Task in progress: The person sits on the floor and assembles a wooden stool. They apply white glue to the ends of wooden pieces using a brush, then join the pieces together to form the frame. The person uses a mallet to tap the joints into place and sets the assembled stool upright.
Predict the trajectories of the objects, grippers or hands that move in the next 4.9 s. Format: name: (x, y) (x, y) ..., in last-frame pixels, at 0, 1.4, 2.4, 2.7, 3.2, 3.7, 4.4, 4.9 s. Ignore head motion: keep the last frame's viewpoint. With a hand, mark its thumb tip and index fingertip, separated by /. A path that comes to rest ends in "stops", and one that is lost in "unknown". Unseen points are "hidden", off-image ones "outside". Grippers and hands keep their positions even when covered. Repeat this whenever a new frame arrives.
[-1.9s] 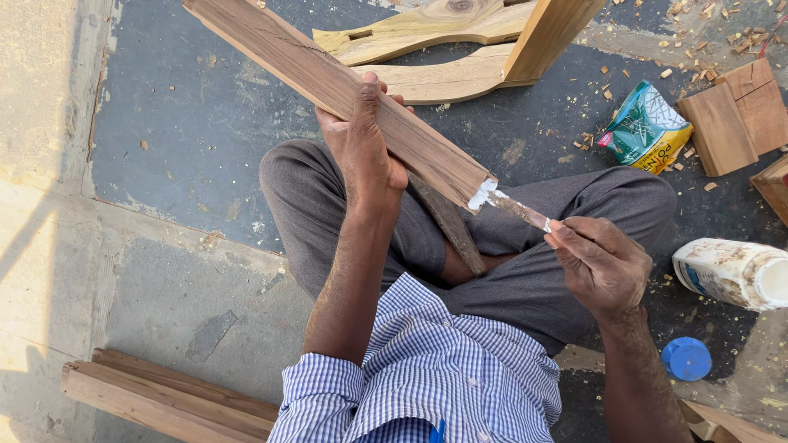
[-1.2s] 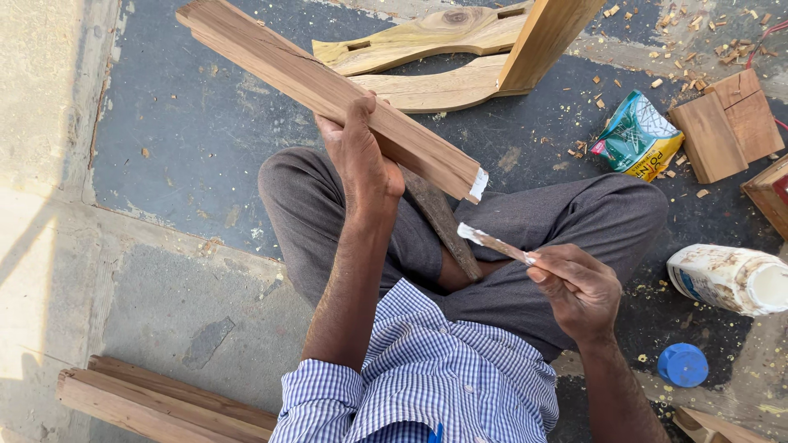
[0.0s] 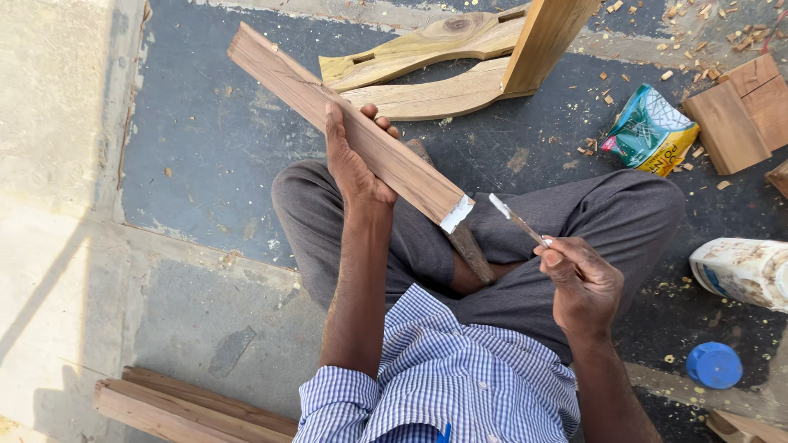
reddish-brown wooden rail with tenons: (351, 127) (391, 136) (274, 111) (319, 55) (378, 108) (397, 125) (327, 115) (329, 126)
flat wooden glue applicator stick: (522, 224) (498, 213) outside (768, 301) (766, 341) (725, 345) (539, 193) (538, 200)
left hand: (330, 109)/(346, 107) (358, 108)/(378, 110) (292, 99)/(277, 75) (335, 80)/(339, 49) (387, 127)/(406, 69) (397, 153)/(428, 89) (428, 153)/(473, 123) (430, 173)/(470, 146)
right hand: (552, 256)/(550, 240) (514, 240)/(526, 225) outside (786, 302)/(783, 304) (769, 365)/(768, 361) (725, 369)/(718, 363) (588, 221)/(588, 204) (574, 236)/(578, 217)

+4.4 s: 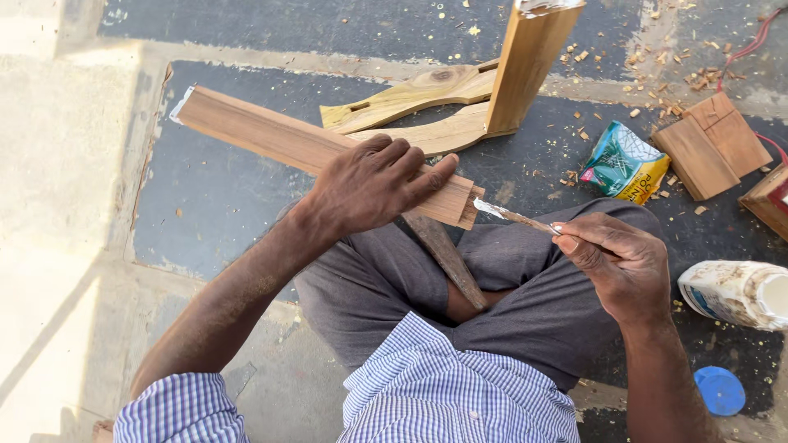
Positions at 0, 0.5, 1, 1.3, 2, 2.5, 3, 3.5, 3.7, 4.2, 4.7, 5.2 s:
reddish-brown wooden rail with tenons: (326, 156) (328, 165) (337, 174) (342, 185) (317, 180) (328, 211) (308, 223) (307, 221) (320, 207) (317, 198) (313, 207) (326, 236)
flat wooden glue applicator stick: (520, 219) (518, 225) (541, 214) (495, 230) (509, 235) outside outside (679, 290) (623, 270) (495, 240) (491, 270) (476, 238)
left hand: (417, 186)/(454, 159) (420, 204)/(455, 179) (422, 206)/(456, 173) (408, 223)/(445, 160) (408, 203)/(434, 170) (349, 235)/(363, 181) (363, 241)/(376, 195) (380, 242)/(377, 200) (395, 248)/(401, 201) (405, 248)/(413, 198) (401, 242)/(410, 193) (385, 246)/(398, 204)
right hand: (565, 242)/(564, 227) (553, 257)/(554, 238) (557, 249)/(563, 234) (506, 272)/(514, 256) (546, 273)/(545, 255) outside outside (761, 383)/(745, 379) (655, 303)/(642, 301) (526, 262)/(527, 248) (533, 286)/(530, 271) (493, 271)/(495, 257)

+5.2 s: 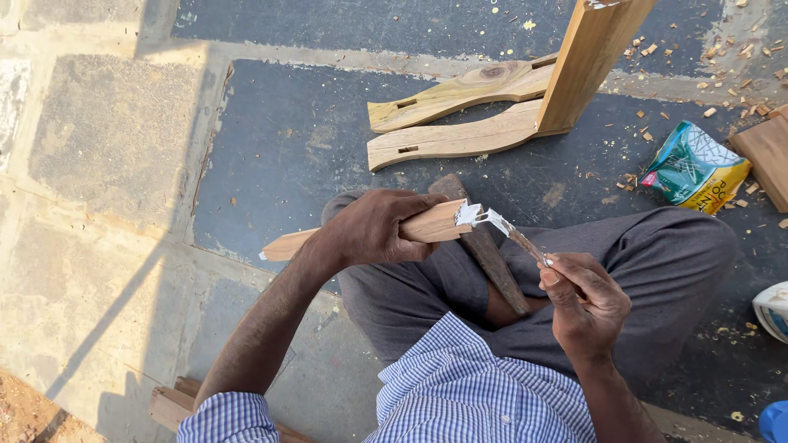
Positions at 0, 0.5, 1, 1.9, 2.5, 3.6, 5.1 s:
reddish-brown wooden rail with tenons: (369, 233) (375, 242) (379, 244) (375, 248) (376, 245) (387, 239) (354, 249)
flat wooden glue applicator stick: (523, 242) (489, 247) (513, 232) (516, 230) (526, 185) (521, 224) (534, 224)
left hand: (428, 246)/(442, 203) (430, 255)/(443, 209) (430, 243)/(421, 233) (449, 201)/(445, 227) (456, 205)/(446, 222) (455, 197)/(445, 226) (451, 222)/(442, 185)
right hand: (540, 278)/(544, 263) (519, 286)/(517, 271) (532, 276)/(537, 260) (533, 262)/(537, 250) (534, 233)/(540, 217) (536, 264)/(541, 252) (548, 265)/(557, 250)

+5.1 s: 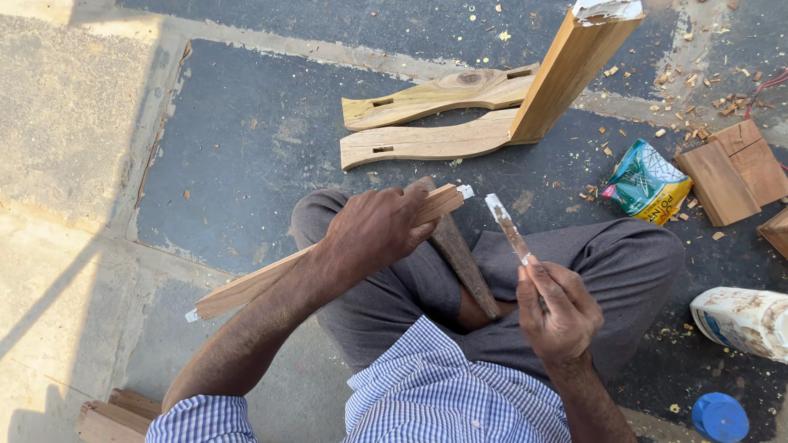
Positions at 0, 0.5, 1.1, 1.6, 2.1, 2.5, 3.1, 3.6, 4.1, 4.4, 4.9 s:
reddish-brown wooden rail with tenons: (330, 252) (346, 241) (294, 233) (292, 227) (328, 220) (321, 228) (289, 242) (292, 252) (306, 249) (309, 255) (312, 249)
flat wooden glue applicator stick: (511, 233) (523, 222) (473, 241) (487, 231) (532, 167) (530, 155) (428, 197) (424, 171) (456, 195) (466, 208) (453, 193)
left hand: (431, 228)/(422, 190) (382, 250)/(382, 228) (370, 229)/(384, 212) (370, 226)/(388, 214) (385, 213)/(351, 160) (367, 218)/(352, 159) (347, 197)/(349, 152) (367, 212)/(376, 165) (374, 216)/(382, 167) (375, 227)/(394, 181) (371, 236)/(397, 194)
right hand: (523, 272)/(532, 258) (549, 249)/(528, 242) (497, 265)/(502, 242) (503, 264)/(508, 239) (501, 173)/(505, 164) (478, 165)/(483, 157) (455, 231)/(459, 214) (451, 205)/(457, 181) (485, 210)/(470, 204) (493, 224)/(486, 213) (480, 216)/(481, 197)

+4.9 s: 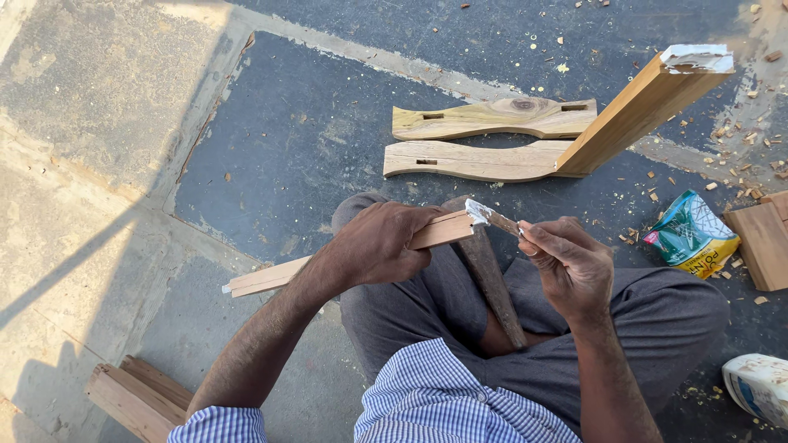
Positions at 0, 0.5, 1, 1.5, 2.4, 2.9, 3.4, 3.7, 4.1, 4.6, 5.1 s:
reddish-brown wooden rail with tenons: (353, 256) (327, 246) (378, 207) (459, 166) (442, 135) (416, 124) (441, 123) (473, 124) (425, 95) (431, 86) (425, 93)
flat wooden glue applicator stick: (501, 221) outside outside hidden hidden hidden hidden hidden hidden hidden hidden
left hand: (413, 253)/(443, 215) (387, 244)/(423, 206) (371, 214)/(405, 178) (504, 264)/(547, 282) (451, 97)/(432, 94) (371, 99)/(429, 49) (340, 130)/(384, 102) (393, 121)/(439, 125) (424, 128)/(417, 99) (426, 120)/(418, 93) (424, 118)/(418, 92)
right hand: (525, 248)/(530, 230) outside outside (606, 238)/(556, 208) (471, 159)/(473, 119) (478, 205)/(464, 178) (459, 220)/(476, 194) (473, 145)/(483, 131) (415, 104)/(432, 81) (415, 94)/(436, 74) (411, 90)/(427, 63)

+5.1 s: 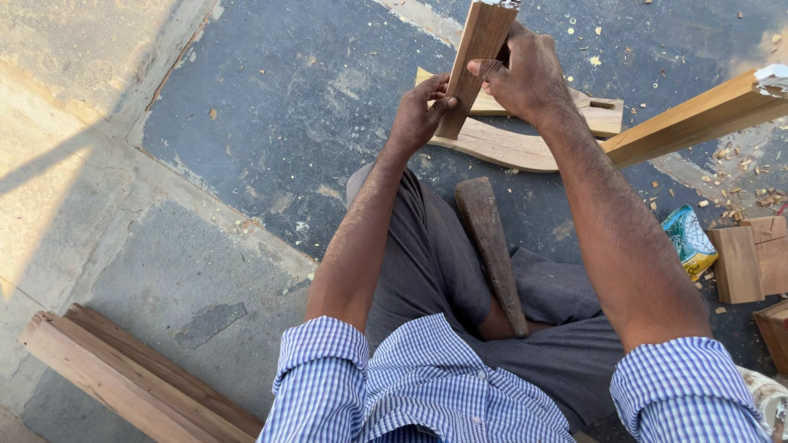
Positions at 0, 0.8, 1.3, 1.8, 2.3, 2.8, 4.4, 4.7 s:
reddish-brown wooden rail with tenons: (473, 68) (473, 88) (468, 99) (454, 100) (452, 109) (453, 114) (471, 74) (471, 74)
curved yellowish wooden leg with a knot: (576, 111) (576, 111) (576, 111) (576, 111) (576, 111) (576, 111) hidden (599, 2)
left hand: (463, 94)/(460, 64) (456, 116)/(456, 97) (448, 123)/(447, 106) (439, 125)/(442, 99) (437, 126)/(441, 98) (433, 130)/(440, 102) (417, 16)/outside (511, 92)/(438, 39)
right hand: (465, 61)/(485, 35) (467, 95)/(486, 79) (464, 107)/(482, 93) (460, 110)/(480, 85) (477, 159)/(453, 136) (497, 149)/(488, 131) unknown

